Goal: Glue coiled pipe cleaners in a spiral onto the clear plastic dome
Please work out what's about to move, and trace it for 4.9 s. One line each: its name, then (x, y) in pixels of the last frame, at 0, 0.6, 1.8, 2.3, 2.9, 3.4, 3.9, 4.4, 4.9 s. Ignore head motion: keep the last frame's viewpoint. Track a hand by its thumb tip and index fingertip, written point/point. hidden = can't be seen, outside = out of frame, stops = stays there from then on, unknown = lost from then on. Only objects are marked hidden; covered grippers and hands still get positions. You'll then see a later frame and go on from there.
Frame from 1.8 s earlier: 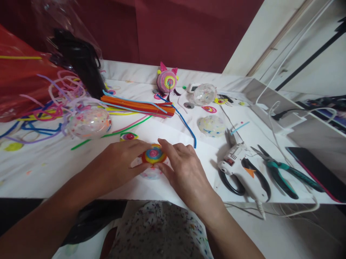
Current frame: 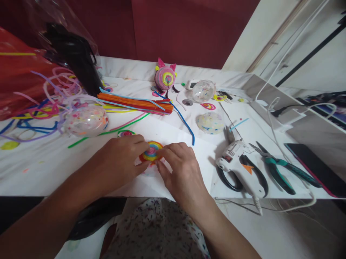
dark blue pipe cleaner: (183, 119) (183, 119) (183, 119) (183, 119) (183, 119) (183, 119) (183, 124) (204, 140) (205, 139)
right hand: (158, 157)/(154, 159) (155, 153)/(154, 160) (159, 158)/(159, 149) (161, 161)/(167, 147) (199, 148)/(193, 147) (197, 135)/(192, 141) (187, 146)/(184, 150) (167, 159)/(164, 162) (166, 159)/(162, 162)

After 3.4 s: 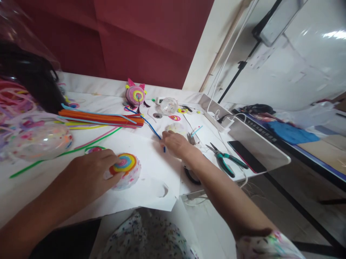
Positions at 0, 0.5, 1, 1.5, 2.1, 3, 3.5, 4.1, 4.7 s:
dark blue pipe cleaner: (154, 130) (152, 136) (169, 148) (169, 147) (170, 150) (174, 154) (174, 154) (174, 153) (173, 148)
right hand: (167, 144)/(163, 150) (158, 155)/(155, 159) (139, 170)/(136, 174) (138, 170)/(134, 174) (138, 171)/(135, 176) (139, 172)/(136, 162) (137, 172)/(138, 163) (138, 169)/(139, 160) (140, 167)/(138, 164)

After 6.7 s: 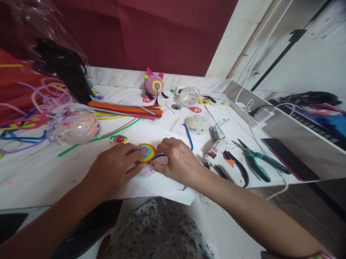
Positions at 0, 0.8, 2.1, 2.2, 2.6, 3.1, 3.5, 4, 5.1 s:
right hand: (152, 162)/(155, 155) (153, 163)/(152, 164) (160, 170)/(157, 167) (164, 171)/(159, 171) (163, 175)/(153, 164) (154, 174)/(150, 162) (155, 172)/(150, 163) (156, 173)/(149, 165) (166, 173)/(157, 163)

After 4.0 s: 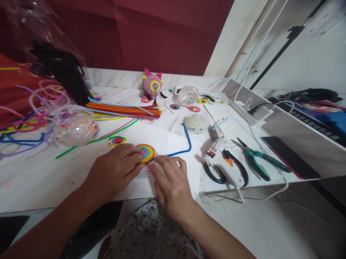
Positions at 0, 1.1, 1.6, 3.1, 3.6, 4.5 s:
left hand: (139, 159)/(143, 159) (137, 161)/(149, 158) (130, 160)/(149, 157) (138, 160)/(148, 156) (141, 161)/(147, 157) (138, 160)/(143, 161)
right hand: (154, 174)/(147, 165) (165, 174)/(154, 164) (169, 161)/(156, 155) (152, 162)/(150, 166) (153, 163)/(149, 167) (152, 178)/(145, 166)

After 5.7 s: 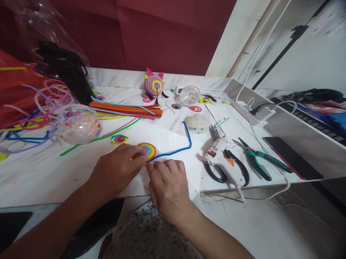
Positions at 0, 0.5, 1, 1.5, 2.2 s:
right hand: (153, 174)/(146, 166) (157, 169)/(148, 165) (159, 168)/(150, 166) (153, 173)/(146, 166) (150, 174)/(145, 167)

